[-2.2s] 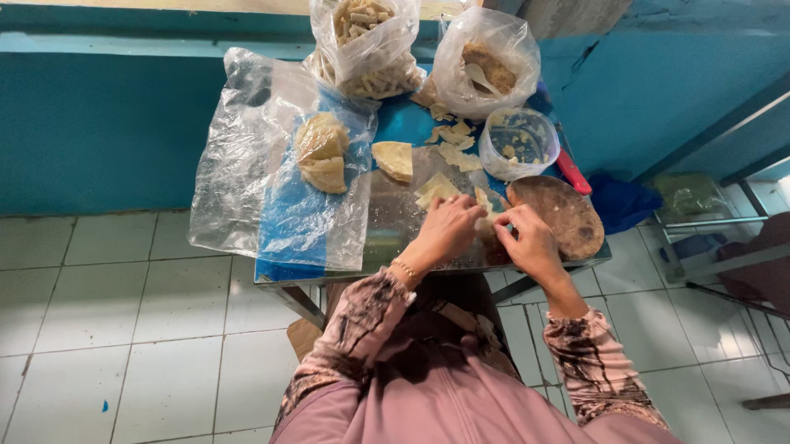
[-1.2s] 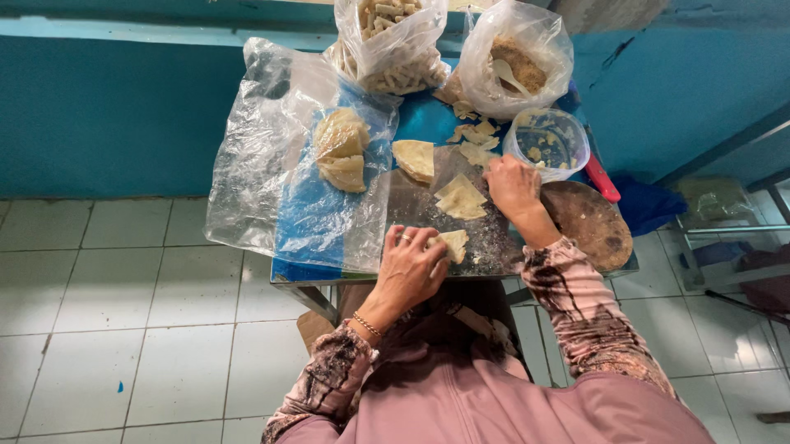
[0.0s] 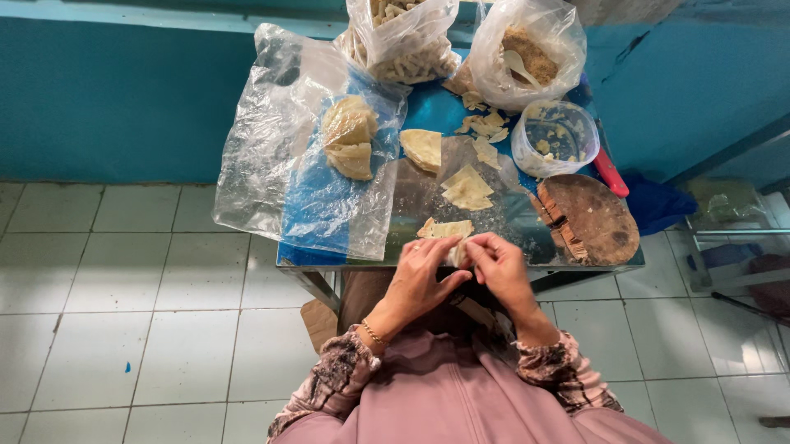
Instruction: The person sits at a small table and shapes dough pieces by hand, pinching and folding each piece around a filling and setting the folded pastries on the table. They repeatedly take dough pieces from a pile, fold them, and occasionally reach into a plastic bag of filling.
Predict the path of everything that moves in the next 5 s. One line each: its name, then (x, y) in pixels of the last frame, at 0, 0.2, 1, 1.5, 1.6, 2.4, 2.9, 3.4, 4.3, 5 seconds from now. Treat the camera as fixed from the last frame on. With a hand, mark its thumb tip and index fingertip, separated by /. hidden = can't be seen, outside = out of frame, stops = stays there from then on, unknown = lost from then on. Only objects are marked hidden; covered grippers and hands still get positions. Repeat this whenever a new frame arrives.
torn pastry wrapper: (447, 229) (447, 229) (459, 229) (440, 226) (455, 226) (468, 233) (468, 228) (468, 239) stops
small pastry wrapper patch: (459, 253) (447, 261) (434, 281) (431, 281) (426, 280) (441, 280) (463, 259) (465, 245) hidden hidden
left hand: (462, 275)/(456, 241) (442, 258)/(448, 242) (428, 277)/(438, 261) (421, 278)/(432, 263) (420, 276)/(430, 261) (434, 275)/(446, 262) (456, 252)/(463, 233) (460, 236)/(470, 220) (463, 256)/(465, 241) (461, 256)/(463, 240)
right hand: (469, 246)/(464, 246) (477, 250)/(476, 237) (476, 233)/(485, 228) (435, 226)/(436, 221) (444, 227)/(443, 220) (483, 242)/(480, 233) (475, 256)/(472, 243) (473, 251)/(478, 242) (573, 176)/(568, 164) (551, 154)/(548, 146)

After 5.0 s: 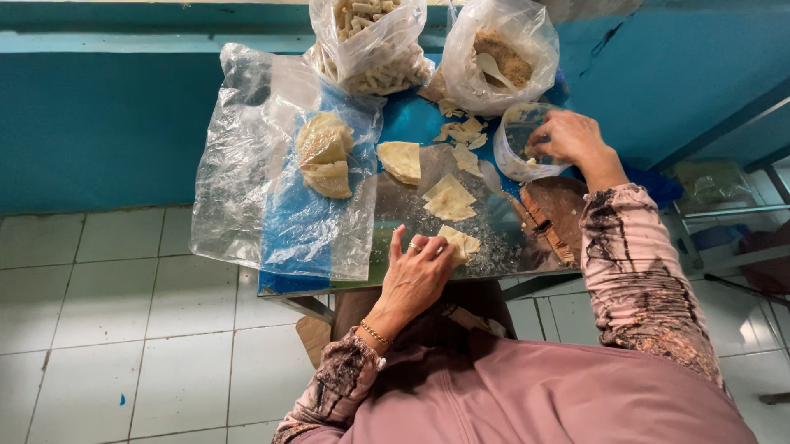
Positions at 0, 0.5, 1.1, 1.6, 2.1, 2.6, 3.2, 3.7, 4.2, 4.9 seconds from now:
white plastic spoon: (492, 69) (492, 69) (492, 69) (492, 69) (492, 69) (492, 69) (492, 69) (492, 69) (490, 55) (516, 63)
left hand: (451, 265)/(451, 249) (448, 260)/(453, 246) (448, 267)/(451, 249) (450, 266)/(453, 248) (447, 260)/(450, 247) (446, 266)/(449, 252) (444, 273)/(446, 253) (443, 278)/(445, 261) (451, 284)/(448, 266) (456, 275)/(453, 260)
right hand: (534, 152)/(531, 144) (546, 139)/(541, 132) (483, 222)/(472, 211) (480, 234)/(452, 221) (484, 264)/(459, 246) (483, 262)/(468, 246) (491, 278)/(464, 263) (535, 71)/(532, 63) (494, 68)/(501, 60) (529, 57)/(533, 59)

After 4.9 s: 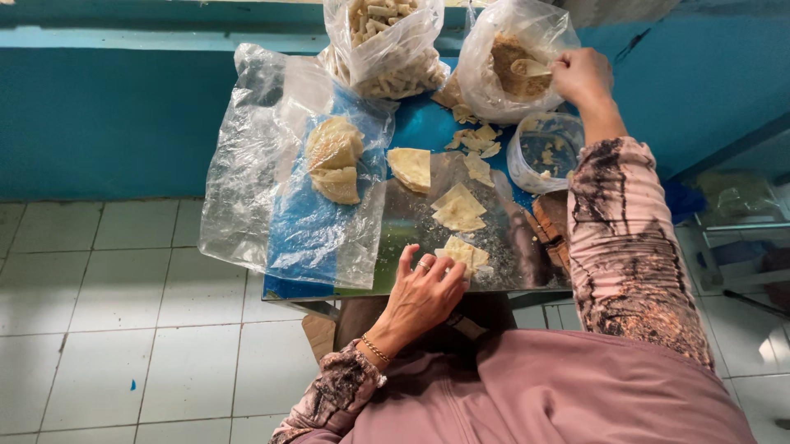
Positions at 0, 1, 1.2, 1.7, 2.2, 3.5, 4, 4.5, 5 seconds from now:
torn pastry wrapper: (464, 255) (464, 249) (465, 249) (463, 255) (463, 255) (456, 242) stops
white plastic spoon: (535, 68) (479, 250) (481, 247) (545, 66) (535, 88) stops
left hand: (462, 284)/(460, 269) (453, 266)/(460, 254) (452, 268)/(457, 256) (435, 264)/(437, 257) (439, 258)/(437, 249) (450, 260)/(452, 257) (454, 253)/(454, 252) (459, 251)/(453, 250) (448, 249)/(448, 250)
right hand: (549, 62)/(553, 64) (501, 246)/(489, 236) (496, 234)/(494, 228) (567, 62)/(569, 64) (495, 211)/(495, 204) (465, 253)/(465, 249) (469, 268)/(465, 254) (469, 257)/(464, 245) (462, 252)/(469, 247)

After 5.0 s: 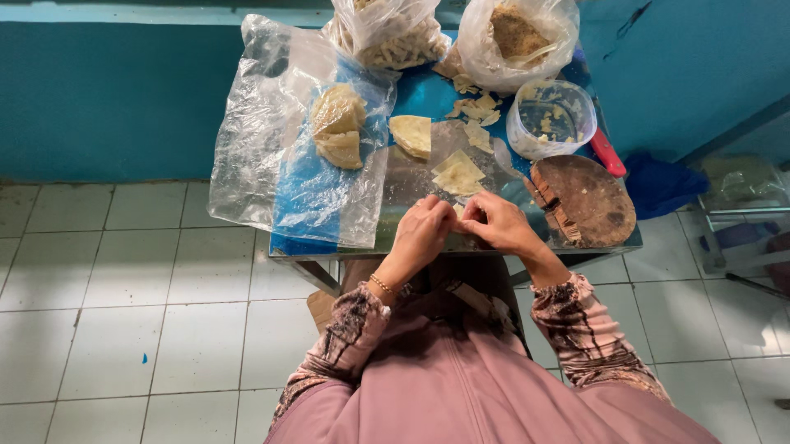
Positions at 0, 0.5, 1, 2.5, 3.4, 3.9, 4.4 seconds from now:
torn pastry wrapper: (458, 212) (458, 215) (457, 217) (463, 218) (461, 216) (460, 215) (444, 19)
left hand: (449, 220)/(449, 220) (454, 231)/(454, 226) (454, 232)/(458, 227) (456, 225)/(453, 224) (455, 217)/(457, 215) (455, 217)/(455, 215) (444, 201)/(444, 193)
right hand: (463, 224)/(470, 220) (465, 235)/(464, 224) (460, 223)/(467, 222) (467, 228)/(470, 224) (480, 228)/(466, 210) (464, 222)/(468, 212) (460, 14)/(455, 14)

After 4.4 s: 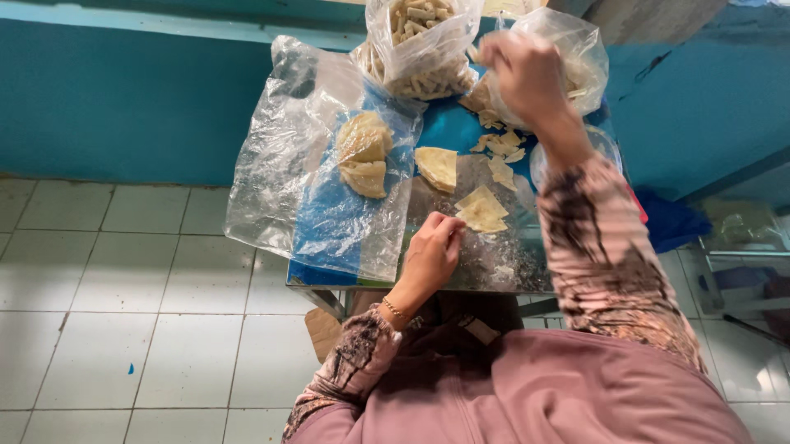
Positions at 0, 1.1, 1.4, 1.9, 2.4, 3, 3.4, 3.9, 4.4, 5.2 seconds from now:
white plastic spoon: (574, 92) (574, 92) (574, 92) (574, 92) (543, 98) (554, 110) (497, 203) (500, 209) (543, 132) (558, 102)
left hand: (461, 232)/(462, 224) (462, 242)/(473, 222) (467, 244)/(476, 226) (463, 251)/(472, 230) (459, 249)/(469, 230) (455, 234)/(463, 220) (458, 217)/(471, 205) (457, 228)/(470, 209) (451, 228)/(469, 207) (465, 216)/(464, 214)
right hand: (492, 51)/(486, 51) (493, 131)/(495, 126) (500, 129)/(498, 127) (533, 42)/(547, 53) (545, 100)/(543, 98) (568, 118)/(564, 121) (507, 199)/(509, 200) (501, 200)/(504, 199) (556, 131)/(552, 130) (513, 203)/(516, 202)

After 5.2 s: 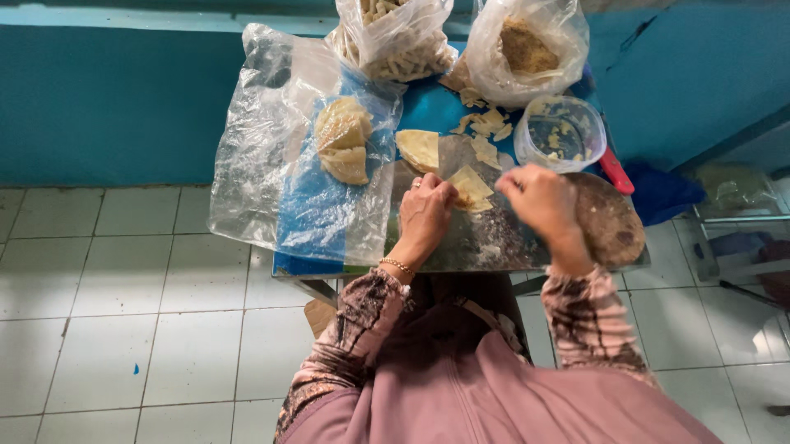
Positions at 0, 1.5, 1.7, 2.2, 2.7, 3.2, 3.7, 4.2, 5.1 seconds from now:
triangular pastry wrapper: (468, 190) (467, 183) (467, 182) (464, 217) (464, 219) (464, 220) (463, 218) (461, 223) (469, 217)
left hand: (453, 199)/(452, 197) (454, 196)/(454, 184) (455, 188)/(453, 178) (453, 224)/(456, 224) (453, 223)/(455, 220) (453, 214)/(451, 216) (454, 219)/(455, 218) (455, 218)/(455, 219) (453, 215)/(457, 212)
right hand: (501, 182)/(504, 182) (464, 206)/(463, 193) (465, 201)/(465, 195) (468, 224)/(472, 221) (468, 234)/(465, 225) (467, 223)/(470, 216) (466, 215)/(472, 212) (464, 225)/(466, 219) (478, 216)/(473, 205)

